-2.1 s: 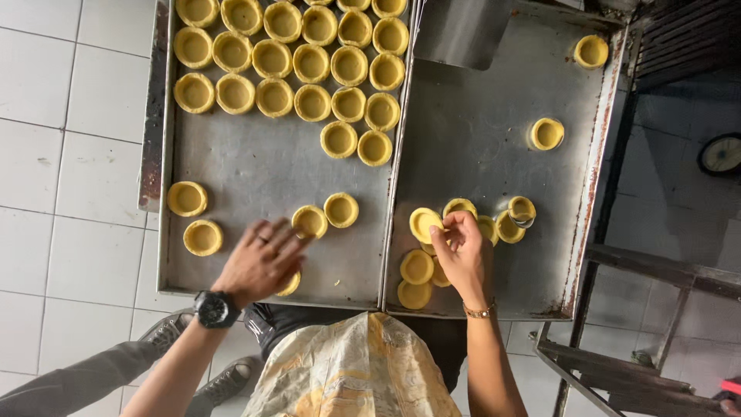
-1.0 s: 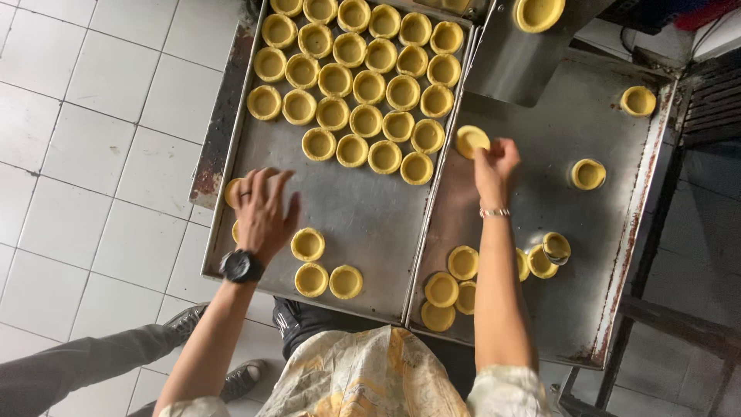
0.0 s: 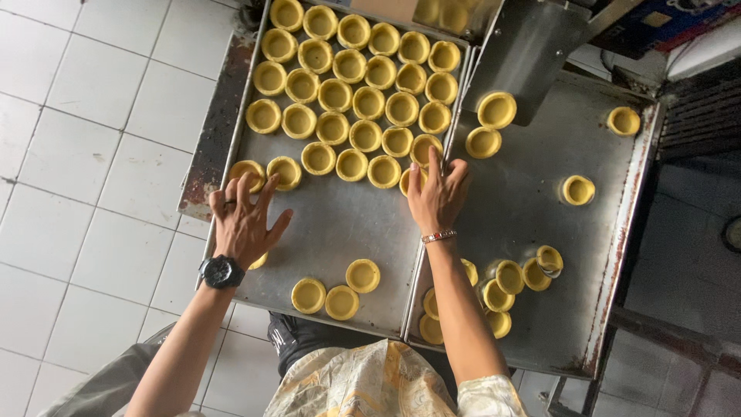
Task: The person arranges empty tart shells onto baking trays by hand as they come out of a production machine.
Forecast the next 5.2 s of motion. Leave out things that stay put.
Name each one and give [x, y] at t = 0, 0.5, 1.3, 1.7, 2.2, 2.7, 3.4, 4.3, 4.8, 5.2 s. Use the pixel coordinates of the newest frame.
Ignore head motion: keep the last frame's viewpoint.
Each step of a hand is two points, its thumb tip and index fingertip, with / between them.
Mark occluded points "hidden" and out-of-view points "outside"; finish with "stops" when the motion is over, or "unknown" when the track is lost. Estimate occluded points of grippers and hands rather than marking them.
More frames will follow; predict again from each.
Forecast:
yellow tart shell: [247, 177] [249, 144] [255, 144] stops
yellow tart shell: [284, 174] [281, 152] [288, 152] stops
yellow tart shell: [255, 257] [255, 257] [238, 212] [245, 198] [245, 198] [245, 198] [245, 198] [247, 184] [250, 176] [250, 176]
yellow tart shell: hidden hidden [271, 204] [279, 197] [279, 197] [286, 236] [278, 223] [281, 183] stops
yellow tart shell: hidden hidden hidden [311, 205] [317, 257] [317, 191] stops
yellow tart shell: [308, 295] [308, 295] [308, 295] [308, 295] [353, 258] [349, 196] stops
yellow tart shell: [342, 302] [342, 302] [342, 302] [342, 302] [383, 206] stops
yellow tart shell: [362, 276] [362, 276] [362, 276] [387, 254] [413, 214] stops
yellow tart shell: hidden hidden hidden [473, 193] [473, 193] [458, 238] [351, 302] [351, 302] [374, 235] [372, 236]
yellow tart shell: hidden hidden hidden hidden hidden [467, 171] [386, 276] [403, 248] stops
yellow tart shell: hidden hidden hidden hidden hidden hidden hidden [461, 223] [468, 242] [377, 300]
left hand: [291, 212]/[278, 180] [269, 186]/[268, 161] [288, 245]/[274, 211] [315, 247]/[318, 216] [346, 296]/[349, 268] [305, 248]/[300, 226] [288, 257]/[286, 230] [296, 210]/[282, 180] [403, 273]/[402, 250] [350, 258]/[369, 249]
right hand: [414, 163]/[431, 150] [487, 139]/[502, 143] [483, 191]/[496, 191] [372, 281]/[373, 268] [373, 232]/[391, 205] [466, 238]/[473, 234] [394, 269]/[396, 257] [419, 234]/[423, 225] [459, 243]/[483, 238] [462, 267]/[473, 250]

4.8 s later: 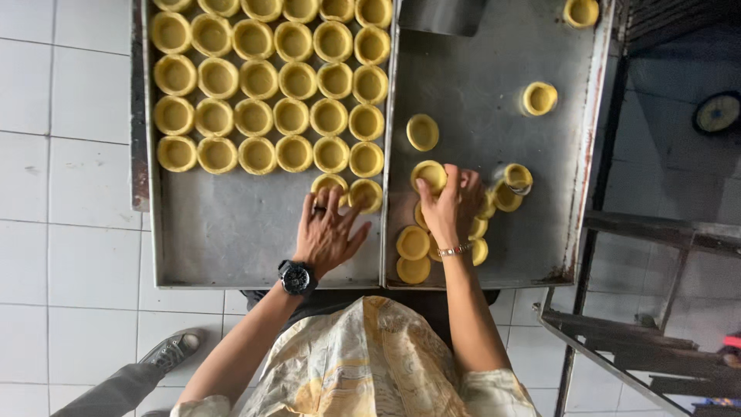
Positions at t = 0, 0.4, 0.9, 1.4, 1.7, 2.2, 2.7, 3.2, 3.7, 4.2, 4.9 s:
yellow tart shell: [428, 177] [344, 256] [235, 234] [221, 225] [245, 199] [251, 190] stops
yellow tart shell: hidden [432, 213] [331, 247] [261, 228] [288, 192] stops
yellow tart shell: hidden [429, 154] [429, 153] [313, 258] [288, 259] [243, 259] [293, 252] [179, 221] [174, 194] stops
yellow tart shell: hidden hidden hidden [415, 242] [416, 238] [332, 269] [331, 266] [216, 208] [212, 195] stops
yellow tart shell: hidden hidden hidden hidden hidden [401, 244] [381, 249] [353, 270] [346, 270] [283, 249] [182, 235]
yellow tart shell: hidden hidden hidden hidden hidden [417, 159] [417, 159] [419, 174] [325, 259] [325, 259] [212, 232]
yellow tart shell: hidden hidden hidden hidden hidden hidden hidden hidden [416, 133] [385, 206] [357, 236]
yellow tart shell: hidden hidden hidden hidden hidden hidden hidden hidden hidden [429, 109] [306, 229]
left hand: [367, 223]/[362, 200] [307, 219]/[325, 205] [254, 270]/[243, 245] [266, 260]/[260, 238] [295, 224]/[290, 194] [252, 277]/[242, 261] [326, 291]/[324, 275] [233, 234]/[210, 209] [350, 308]/[358, 289] [311, 273]/[309, 247] [232, 255]/[209, 232]
right hand: [421, 180]/[444, 169] [428, 204]/[435, 184] [442, 157]/[459, 148] [416, 248]/[417, 222] [416, 238]/[415, 217] [406, 229]/[410, 217] [383, 239]/[377, 228] [423, 167]/[447, 154] [402, 194]/[407, 185] [385, 204]/[394, 189] [397, 151]/[408, 147]

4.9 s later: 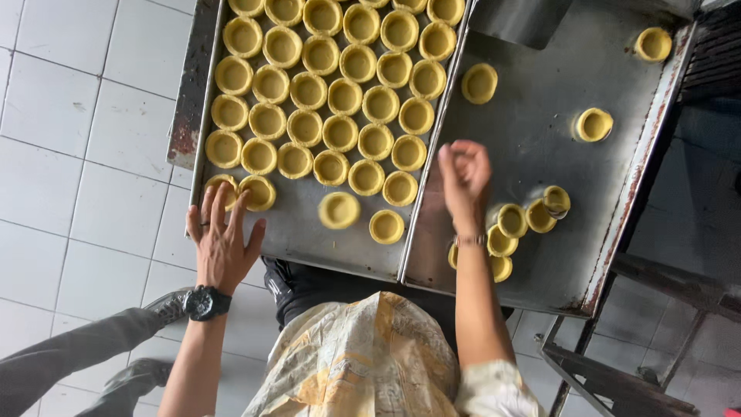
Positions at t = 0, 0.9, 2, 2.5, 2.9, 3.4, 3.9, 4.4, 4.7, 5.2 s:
yellow tart shell: [222, 191] [222, 194] [222, 194] [222, 194] [222, 194] [222, 194] [222, 194] [220, 194] [243, 189] [252, 188]
yellow tart shell: [257, 192] [256, 193] [276, 203] [293, 193] stops
yellow tart shell: [387, 227] [387, 227] [362, 210] stops
yellow tart shell: [339, 210] [266, 232] [311, 216] [327, 204] stops
yellow tart shell: [479, 83] [422, 192] [395, 221] stops
yellow tart shell: hidden hidden [470, 172] [468, 204] [345, 253] [345, 253] [265, 218] [286, 231] [286, 231] [274, 227]
yellow tart shell: hidden hidden [466, 256] [466, 256] [458, 254] [450, 251] [347, 247] [383, 257] stops
yellow tart shell: hidden hidden hidden hidden hidden hidden hidden hidden [470, 142] [300, 250]
left hand: [264, 221]/[248, 193] [282, 259]/[277, 239] [307, 245]/[309, 222] [220, 222]/[170, 220] [201, 213]/[173, 208] [298, 268]/[294, 240] [284, 259]/[271, 229] [270, 244]/[265, 208] [279, 238]/[267, 195] [291, 271]/[285, 239]
right hand: [444, 151]/[454, 149] [451, 172]/[425, 175] [357, 237]/[371, 213] [476, 208]/[489, 206] [435, 211]/[435, 202] [456, 248]/[465, 242] [366, 258]/[359, 248] [456, 143]/[456, 147] [481, 140]/[493, 139] [377, 228]/[381, 217]

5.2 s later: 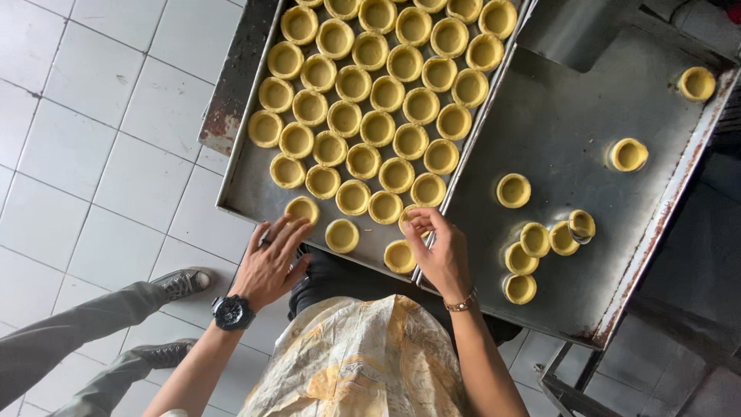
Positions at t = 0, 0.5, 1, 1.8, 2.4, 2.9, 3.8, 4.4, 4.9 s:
yellow tart shell: [301, 212] [252, 161] [261, 161] [261, 161] [261, 161] [261, 161] hidden hidden hidden
yellow tart shell: [342, 236] [342, 236] [282, 202] [271, 201] [284, 202] [285, 202] [256, 193] [293, 211] [309, 220]
yellow tart shell: [513, 190] [514, 194] [358, 245] [309, 213] [313, 216] [315, 217] [285, 209] [319, 221] [336, 229]
yellow tart shell: [535, 240] [535, 240] [535, 240] [537, 261] [362, 244] [376, 237] [319, 220] [340, 232] [340, 232]
yellow tart shell: hidden hidden hidden hidden [592, 266] [579, 269] [374, 238] [371, 246] [371, 246]
left hand: [311, 257]/[311, 225] [295, 198]/[282, 167] [306, 240]/[296, 210] [311, 253]/[304, 227] [307, 243]/[306, 227] [369, 281]/[371, 254] [286, 233]/[274, 212] [313, 251]/[312, 233] [407, 248]/[410, 224]
right hand: [404, 224]/[408, 215] [516, 191]/[531, 186] [418, 240]/[421, 230] [557, 286]/[568, 288] [395, 237]/[407, 224] [581, 270]/[600, 270] [320, 250]/[319, 230] [557, 279]/[568, 269] [572, 226]/[581, 234]

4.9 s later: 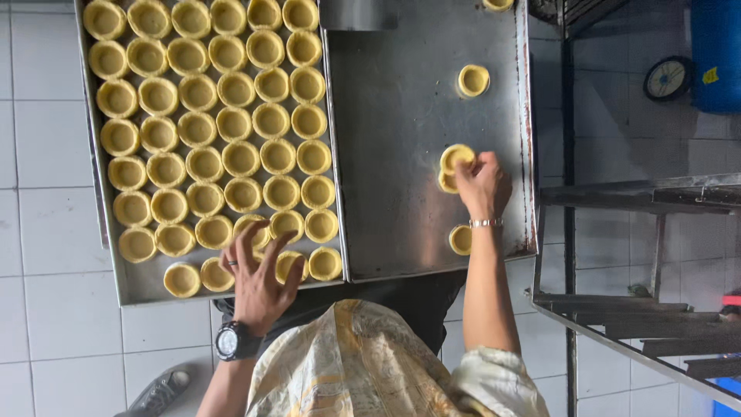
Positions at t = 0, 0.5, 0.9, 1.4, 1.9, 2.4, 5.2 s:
metal baking tray: [214, 125] [214, 125] [214, 125] [214, 125] [214, 125] [214, 125] [657, 292]
yellow tart shell: [459, 160] [392, 214] [360, 231] [342, 245] [202, 268] [133, 282] hidden
yellow tart shell: hidden hidden hidden hidden [374, 187] [410, 166] [410, 166]
left hand: [302, 256]/[293, 233] [394, 222]/[388, 188] [356, 223]/[360, 208] [338, 228]/[341, 227] [179, 258]/[182, 255] [133, 285]/[124, 278] [554, 228]/[541, 210]
right hand: [459, 162]/[470, 165] [405, 207]/[400, 188] [370, 221]/[367, 203] [352, 232]/[344, 224] [363, 198]/[365, 184] [372, 194]/[380, 178] outside

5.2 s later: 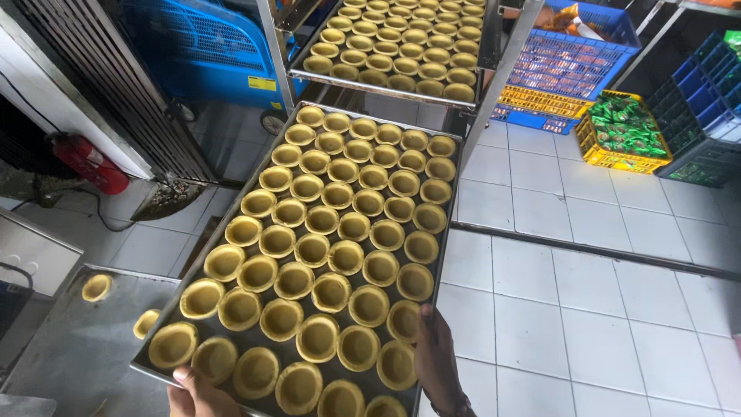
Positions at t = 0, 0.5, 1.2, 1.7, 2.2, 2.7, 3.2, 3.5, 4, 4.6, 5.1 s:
metal baking tray: [318, 249] [356, 178] hidden hidden hidden hidden hidden hidden hidden hidden hidden
metal baking tray with rusty underside: hidden hidden [220, 260] [244, 260] [243, 252] [212, 198] outside outside outside outside outside
yellow tart shell: hidden hidden hidden hidden hidden [160, 392] [160, 392] [160, 392] [160, 392] [160, 392] [171, 378]
left hand: [180, 370]/[186, 358] [256, 252]/[245, 221] outside [109, 395]/[70, 404] [129, 407]/[98, 408] outside outside outside outside outside outside
right hand: [427, 306]/[422, 332] [390, 283]/[396, 260] [363, 218]/[362, 218] [299, 303]/[316, 303] [289, 288]/[310, 291] [240, 238]/[243, 229] outside outside outside outside [145, 392]/[141, 390]

